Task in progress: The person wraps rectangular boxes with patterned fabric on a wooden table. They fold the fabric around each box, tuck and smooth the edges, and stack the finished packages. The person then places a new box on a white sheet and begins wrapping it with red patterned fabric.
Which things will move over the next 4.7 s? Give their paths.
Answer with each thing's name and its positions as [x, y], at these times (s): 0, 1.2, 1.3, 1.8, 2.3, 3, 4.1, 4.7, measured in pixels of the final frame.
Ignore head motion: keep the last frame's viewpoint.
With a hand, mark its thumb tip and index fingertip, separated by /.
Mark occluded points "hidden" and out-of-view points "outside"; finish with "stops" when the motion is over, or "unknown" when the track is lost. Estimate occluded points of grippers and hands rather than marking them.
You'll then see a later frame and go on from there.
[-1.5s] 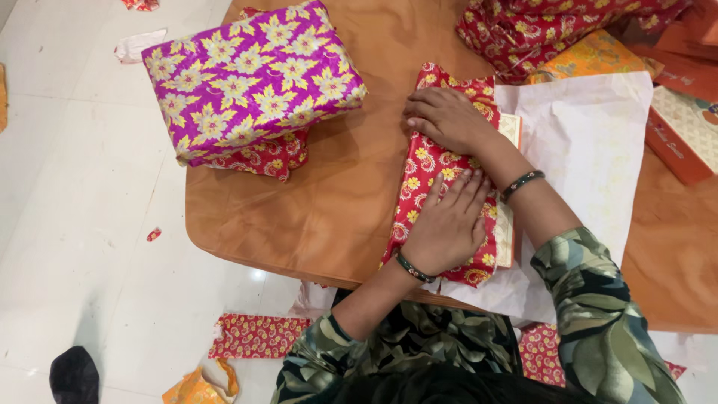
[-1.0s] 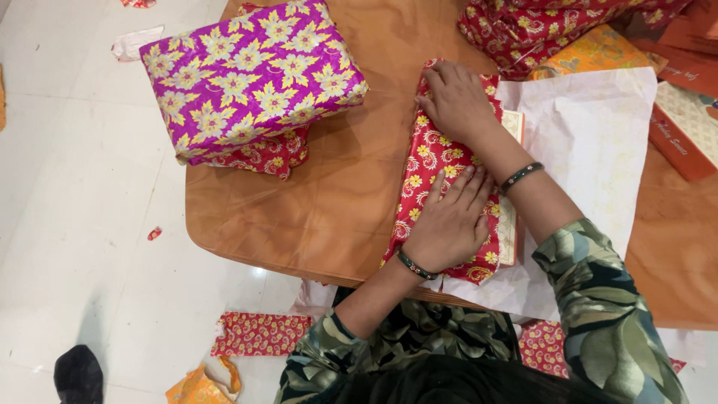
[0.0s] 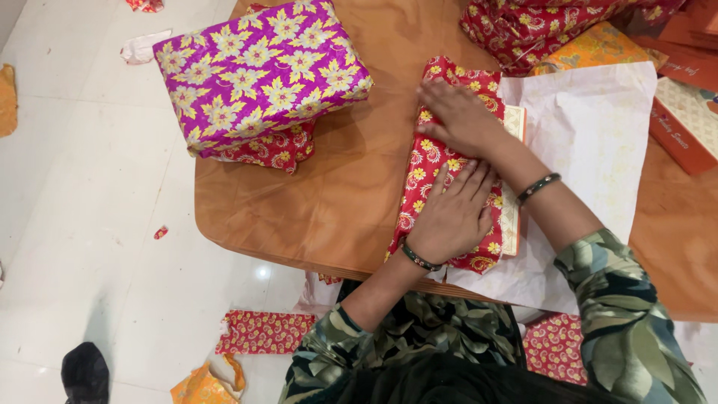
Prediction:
red floral wrapping paper with white underside: [462, 160] [475, 193] [475, 193] [476, 175] [483, 179] [473, 184] stops
orange and cream sweet box: [510, 191] [510, 191] [510, 191] [510, 191] [509, 182] [502, 170] [506, 160] [505, 160]
left hand: [488, 209]/[490, 166] [453, 280]/[448, 225] [452, 289]/[445, 241] [479, 265]/[487, 239] [468, 257]/[478, 247] [465, 251]/[470, 241] [462, 252]/[466, 242] [484, 255]/[485, 245]
right hand: [421, 129]/[422, 90] [450, 137]/[454, 102] [450, 137]/[454, 102] [475, 126]/[478, 95] [513, 161]/[521, 132] [504, 146]/[522, 127] [508, 122]/[504, 130] [504, 124]/[500, 130]

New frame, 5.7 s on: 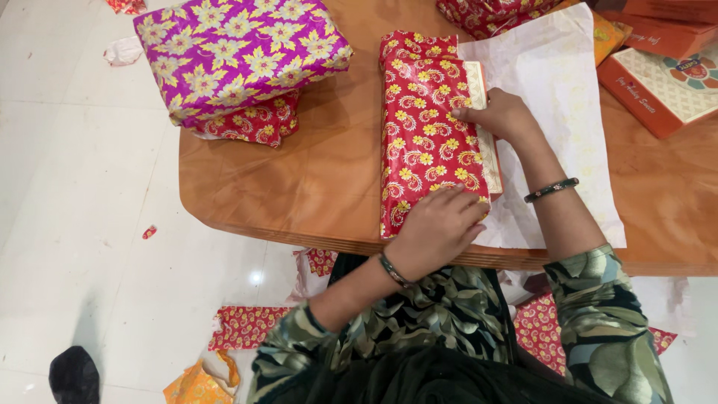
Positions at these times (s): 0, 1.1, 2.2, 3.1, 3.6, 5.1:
red floral wrapping paper with white underside: [449, 132] [468, 138] [447, 146] [449, 137] [450, 141] [444, 129]
left hand: [482, 227]/[484, 208] [455, 144]/[446, 110] [421, 117]/[418, 96] [422, 122]/[401, 86] [419, 122]/[403, 86] [414, 117]/[405, 81]
right hand: [453, 117]/[476, 108] [590, 120]/[594, 121] [453, 114]/[435, 119] [438, 97]/[443, 66] [428, 70]/[442, 51] [501, 181]/[494, 151]

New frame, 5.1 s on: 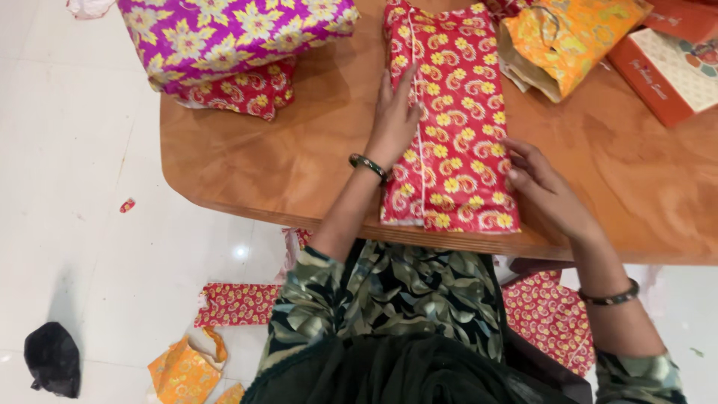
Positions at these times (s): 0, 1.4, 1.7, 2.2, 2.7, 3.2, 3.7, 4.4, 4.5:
red floral wrapping paper with white underside: [451, 118] [433, 85] [434, 82] [433, 87] [433, 89] [431, 90] [428, 85] stops
left hand: [419, 104]/[412, 65] [406, 67]/[399, 39] [406, 67]/[400, 39] [405, 69]/[398, 41] stops
right hand: [510, 174]/[503, 143] [435, 184]/[429, 153] [438, 179]/[430, 158] [437, 174]/[428, 161] [435, 175]/[425, 153] [475, 164]/[475, 145] [477, 151]/[480, 129] [466, 154]/[461, 131] [462, 161]/[462, 129]

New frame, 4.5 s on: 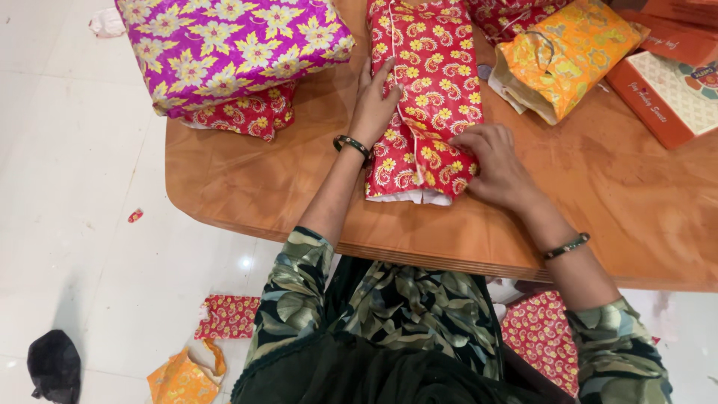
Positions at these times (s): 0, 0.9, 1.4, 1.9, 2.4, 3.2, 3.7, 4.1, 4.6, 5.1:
left hand: [399, 86]/[390, 58] [398, 88]/[388, 60] [399, 88]/[389, 59] [401, 94]/[402, 69] [451, 162]/[438, 136] [458, 186]/[487, 164] [466, 193]/[474, 178] [474, 196]/[482, 177] [472, 188]/[474, 172] [461, 185]/[469, 172]
right hand: [455, 172]/[454, 141] [467, 174]/[465, 159] [453, 188]/[450, 161] [491, 183]/[473, 153] [501, 157]/[485, 147] [501, 157]/[485, 147] [501, 155]/[484, 147] [500, 156]/[484, 148] [498, 167]/[483, 149] [471, 167]/[478, 150]

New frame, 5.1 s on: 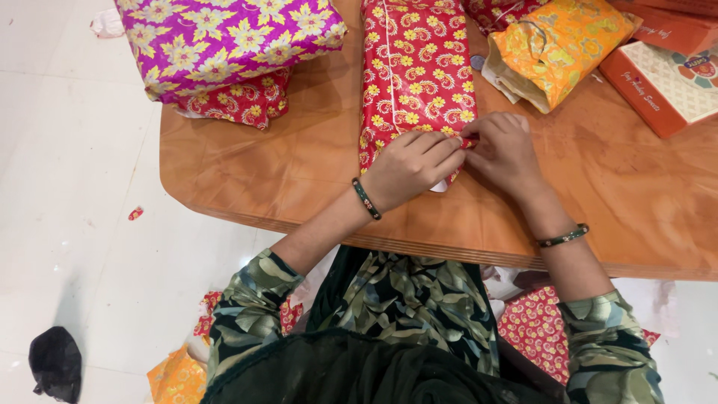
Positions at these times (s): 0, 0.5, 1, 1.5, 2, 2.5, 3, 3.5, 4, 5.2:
left hand: [448, 167]/[456, 153] [432, 175]/[445, 165] [367, 155]/[360, 139] [377, 151]/[373, 134] [374, 148]/[373, 134] [376, 154]/[385, 149] [374, 156]/[380, 152] [376, 167]/[380, 159] [377, 143]/[383, 130] [382, 172]/[384, 124]
right hand: [461, 152]/[467, 134] [462, 149]/[467, 134] [465, 145]/[470, 135] [464, 146]/[469, 135] [467, 145]/[468, 135] [460, 150]/[458, 138] [455, 160]/[447, 148] stops

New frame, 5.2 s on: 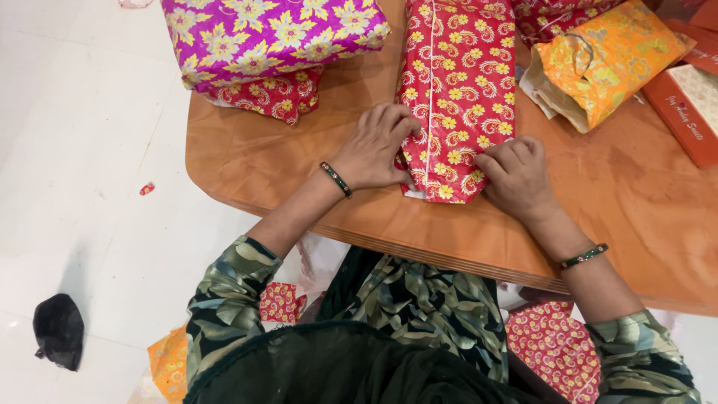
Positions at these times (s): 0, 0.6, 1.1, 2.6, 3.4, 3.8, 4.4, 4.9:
left hand: [407, 177]/[415, 128] [414, 185]/[429, 166] [413, 186]/[425, 167] [406, 171]/[408, 162] [410, 184]/[420, 169] [412, 182]/[417, 174] [412, 182]/[421, 172] [414, 178]/[419, 167]
right hand: [488, 170]/[478, 159] [476, 177]/[470, 165] [462, 195]/[471, 169] [465, 203]/[470, 175] [475, 188]/[476, 179] [480, 183]/[482, 176] [465, 203]/[459, 183] [481, 199]/[462, 179]

